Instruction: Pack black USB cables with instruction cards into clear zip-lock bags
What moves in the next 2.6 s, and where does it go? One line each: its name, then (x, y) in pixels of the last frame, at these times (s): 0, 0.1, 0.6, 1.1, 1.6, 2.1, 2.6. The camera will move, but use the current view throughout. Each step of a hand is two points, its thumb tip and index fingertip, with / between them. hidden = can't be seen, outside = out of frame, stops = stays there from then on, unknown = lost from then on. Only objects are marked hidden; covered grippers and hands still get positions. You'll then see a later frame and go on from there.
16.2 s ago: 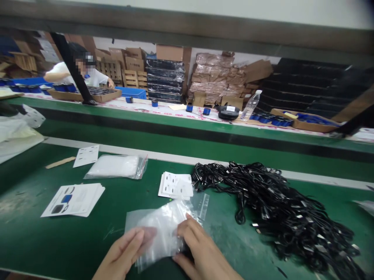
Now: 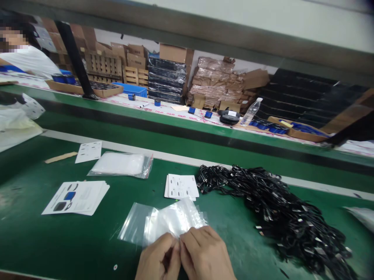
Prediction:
clear zip-lock bag: (174, 228) (173, 228) (173, 230) (167, 230) (170, 232) (164, 222) (165, 225)
folded instruction card: (182, 187) (182, 187) (182, 187) (179, 185) (181, 221) (180, 254) (187, 261)
right hand: (188, 237)/(183, 251) (189, 235)/(184, 250) (185, 216)/(183, 215) (175, 195)/(177, 194) (194, 227)/(190, 233) (189, 252)/(197, 266) (184, 265)/(183, 273)

